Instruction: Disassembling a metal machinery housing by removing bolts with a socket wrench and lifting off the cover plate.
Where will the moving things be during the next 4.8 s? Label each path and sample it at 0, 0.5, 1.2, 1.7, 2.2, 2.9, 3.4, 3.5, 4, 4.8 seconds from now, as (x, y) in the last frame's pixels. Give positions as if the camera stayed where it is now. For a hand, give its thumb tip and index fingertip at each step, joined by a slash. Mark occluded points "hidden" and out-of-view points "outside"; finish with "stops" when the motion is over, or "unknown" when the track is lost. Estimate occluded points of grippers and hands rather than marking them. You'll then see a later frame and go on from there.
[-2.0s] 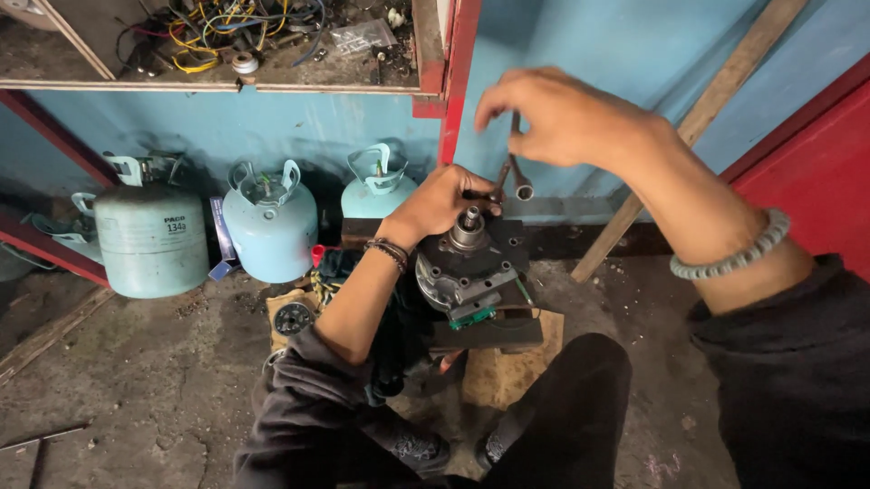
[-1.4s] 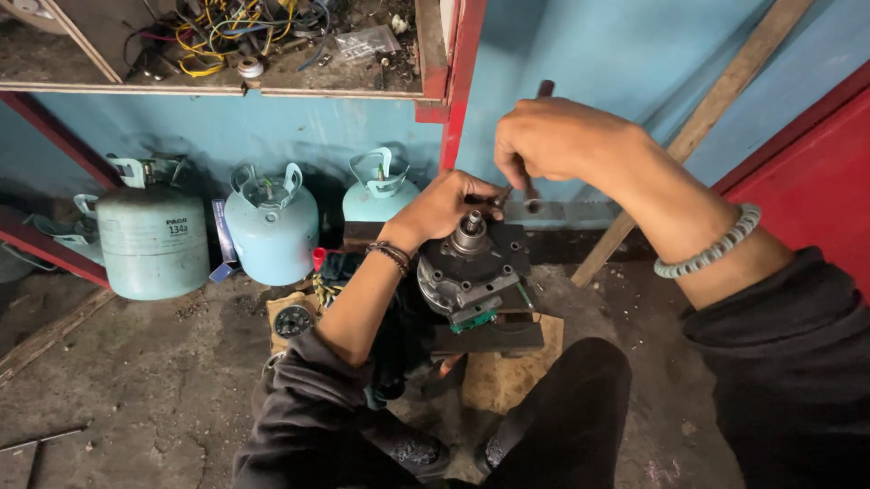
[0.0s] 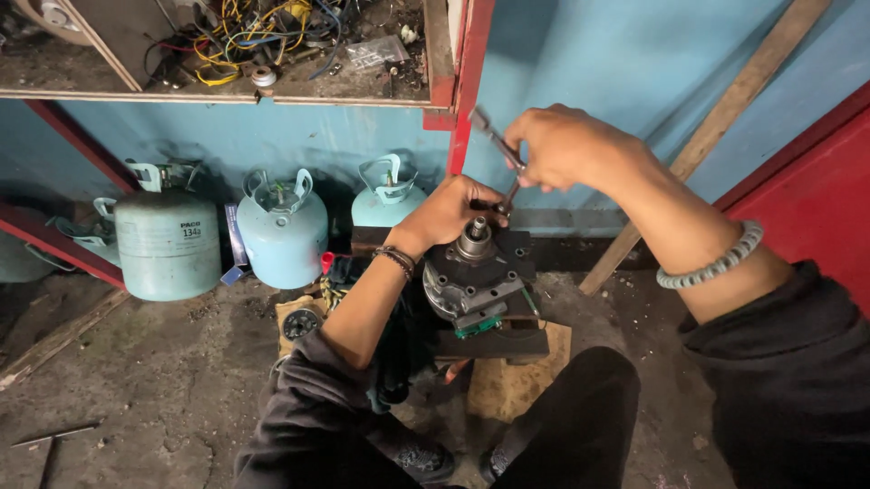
Y-shaped metal socket wrench: (521, 166) (513, 159) (519, 175) (518, 166) (524, 169) (522, 178) (510, 163) (512, 165) (547, 178) (608, 350)
small metal bolt: hidden hidden hidden hidden hidden hidden hidden hidden (505, 207) (367, 294)
left hand: (503, 224)/(509, 214) (503, 224)/(508, 214) (503, 226)/(508, 214) (505, 224)/(512, 213) (504, 224)/(511, 219) (504, 225)/(508, 220) (504, 225)/(504, 218) (503, 223)/(501, 220) (505, 225)/(500, 219) (375, 304)/(369, 288)
right hand: (527, 186)/(527, 178) (507, 135)/(503, 121) (539, 176)/(523, 189) (511, 194)/(532, 191) (543, 176)/(525, 185) (510, 189)/(517, 180) (499, 175)/(511, 163) (510, 179)/(519, 172) (551, 189)/(548, 190) (609, 358)/(617, 338)

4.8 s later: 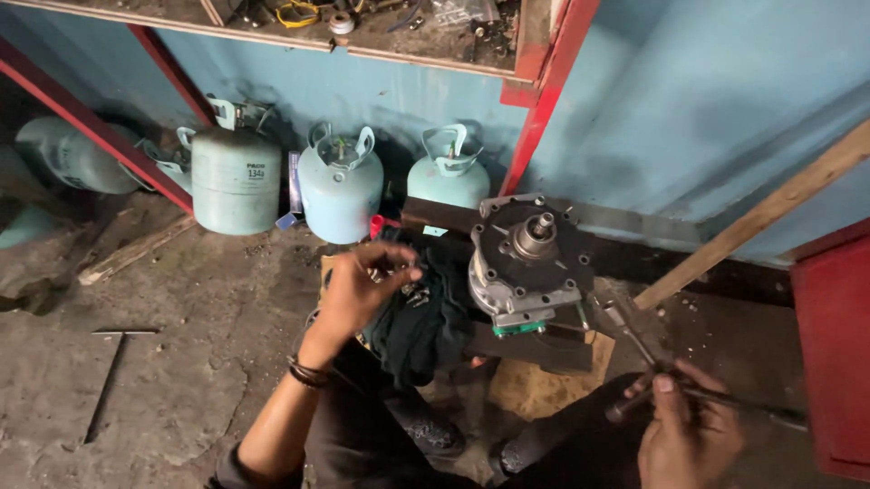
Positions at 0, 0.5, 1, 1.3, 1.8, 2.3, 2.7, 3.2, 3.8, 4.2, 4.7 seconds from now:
Y-shaped metal socket wrench: (662, 379) (652, 375) (665, 358) (684, 249) (577, 131) (574, 133) (560, 134) (566, 142) (573, 155) stops
small metal bolt: (412, 266) (421, 295) hidden hidden hidden hidden hidden hidden hidden hidden hidden
left hand: (418, 278)/(415, 260) (418, 292)/(419, 280) (414, 289)/(416, 266) (471, 269)/(473, 219) (512, 201)/(539, 181) (520, 204)/(546, 190) (534, 199)/(551, 192) (544, 203)/(539, 205) (542, 203)/(544, 205) (540, 203)/(540, 208) (546, 207)/(548, 202)
right hand: (662, 389)/(676, 369) (641, 376)/(655, 357) (653, 358)/(669, 336) (665, 257)/(677, 223) (573, 150)/(581, 138) (570, 145)/(581, 135) (547, 164)/(554, 165) (530, 163)/(547, 176) (563, 181)/(571, 202) (570, 159)/(570, 157) (554, 166)/(580, 170)

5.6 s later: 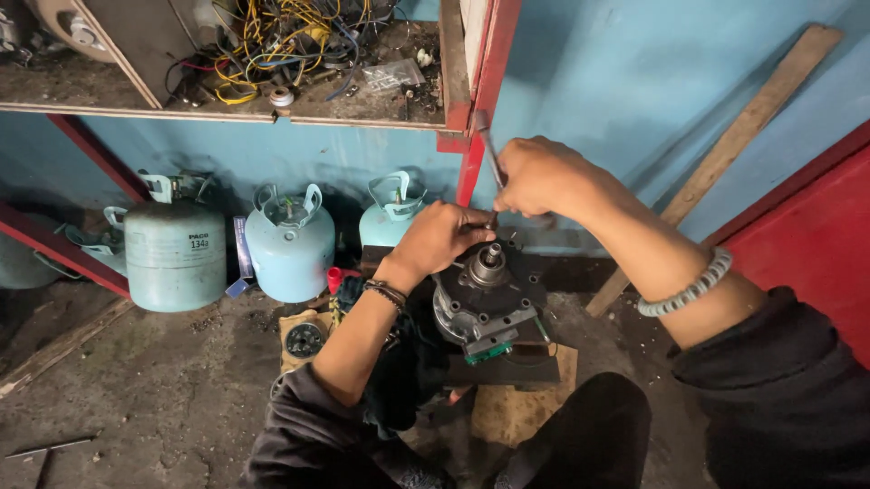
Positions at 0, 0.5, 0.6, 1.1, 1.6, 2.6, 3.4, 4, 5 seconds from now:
right hand: (495, 209)/(513, 200) (508, 169)/(481, 167) (493, 150)/(506, 128) (511, 189)/(508, 207) (492, 202)/(516, 191) (519, 202)/(504, 196) (514, 202)/(501, 203) (497, 206)/(530, 183) (497, 202)/(506, 182)

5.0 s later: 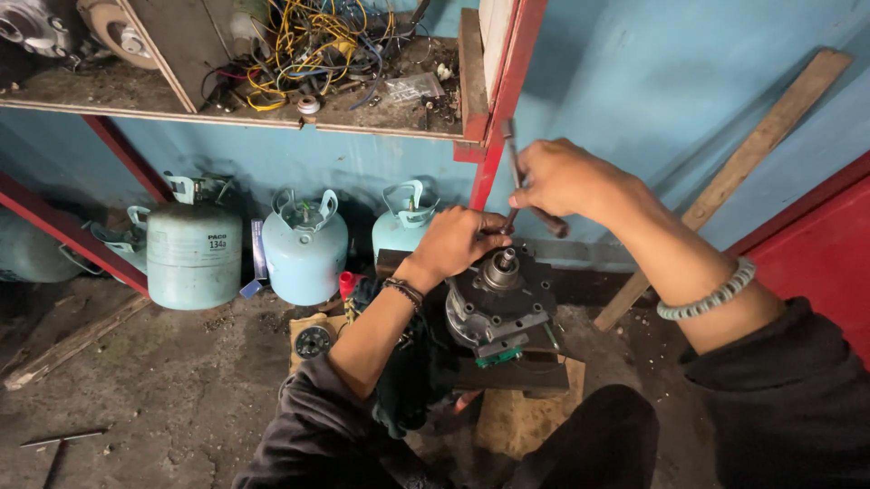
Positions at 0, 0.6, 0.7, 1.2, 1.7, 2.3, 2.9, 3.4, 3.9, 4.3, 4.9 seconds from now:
Y-shaped metal socket wrench: (522, 194) (522, 198) (520, 193) (514, 199) (516, 198) (516, 192) (520, 197) (510, 201) (509, 190) (515, 191) (579, 161)
left hand: (504, 243)/(503, 235) (501, 245)/(502, 236) (501, 244)/(502, 233) (503, 244)/(504, 235) (503, 245)/(502, 235) (504, 243)/(499, 237) (501, 243)/(499, 239) (506, 243)/(493, 230) stops
right hand: (510, 210)/(518, 191) (505, 168)/(522, 144) (491, 204)/(549, 173) (523, 197)/(516, 212) (531, 216)/(513, 208) (507, 206)/(526, 188) (526, 173)/(501, 161) (519, 211)/(506, 215) (504, 195)/(509, 198) (516, 200)/(524, 206) (584, 177)/(573, 178)

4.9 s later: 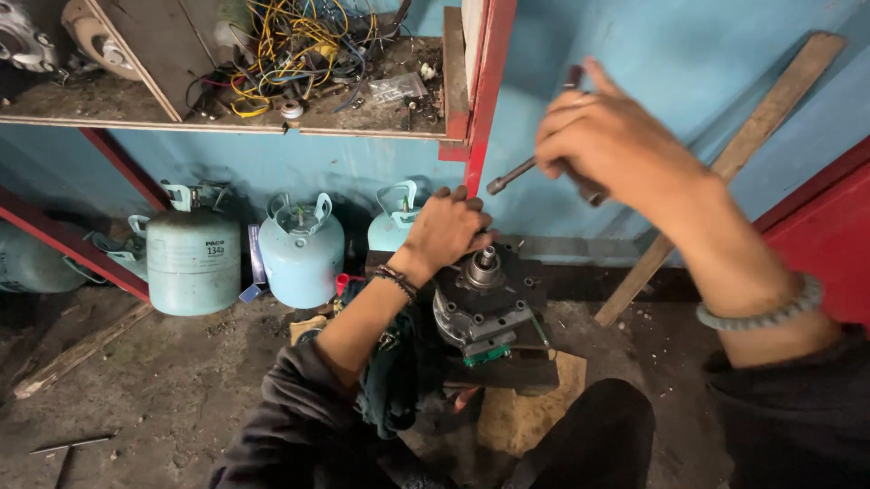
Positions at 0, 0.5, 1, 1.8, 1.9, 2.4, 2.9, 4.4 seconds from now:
Y-shaped metal socket wrench: (557, 156) (651, 257) (625, 333) (579, 382) (575, 384) (577, 367) (521, 195) (494, 179)
left hand: (490, 236)/(477, 227) (490, 232)/(467, 231) (473, 230)/(481, 212) (490, 230)/(474, 229) (491, 231)/(466, 231) (468, 216)/(472, 207) (475, 247)/(483, 238) (486, 240)/(480, 240)
right hand: (564, 173)/(552, 174) (631, 276)/(627, 264) (603, 341)/(605, 335) (560, 385)/(566, 384) (558, 391)/(562, 394) (571, 377)/(569, 372) (515, 204)/(522, 207) (481, 159)/(502, 134)

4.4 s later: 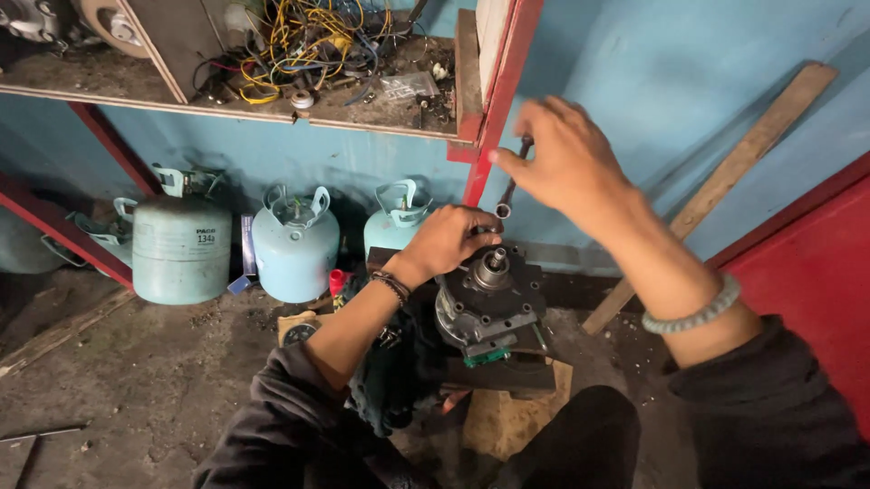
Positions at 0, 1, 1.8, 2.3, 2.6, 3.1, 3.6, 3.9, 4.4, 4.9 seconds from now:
Y-shaped metal socket wrench: (514, 181) (503, 180) (506, 172) (654, 193) (652, 344) (575, 381) (536, 419) (418, 377) (396, 331) (400, 332)
small metal bolt: hidden hidden (492, 217) (407, 268) (397, 328) hidden hidden hidden hidden hidden
left hand: (498, 241)/(491, 240) (498, 237)/(491, 235) (488, 230)/(494, 217) (415, 272)/(414, 260) (399, 322)/(398, 311) (393, 319)/(395, 304) (348, 315)/(354, 298) (324, 335)/(334, 319) (319, 348)/(332, 327) (363, 362)/(360, 337)
right hand: (504, 160)/(524, 137) (485, 196)/(524, 198) (521, 190)/(520, 198) (622, 193)/(636, 191) (636, 347)/(645, 331) (563, 385)/(560, 368) (533, 452)/(525, 419) (411, 400)/(400, 373) (391, 353)/(386, 330) (396, 365)/(396, 327)

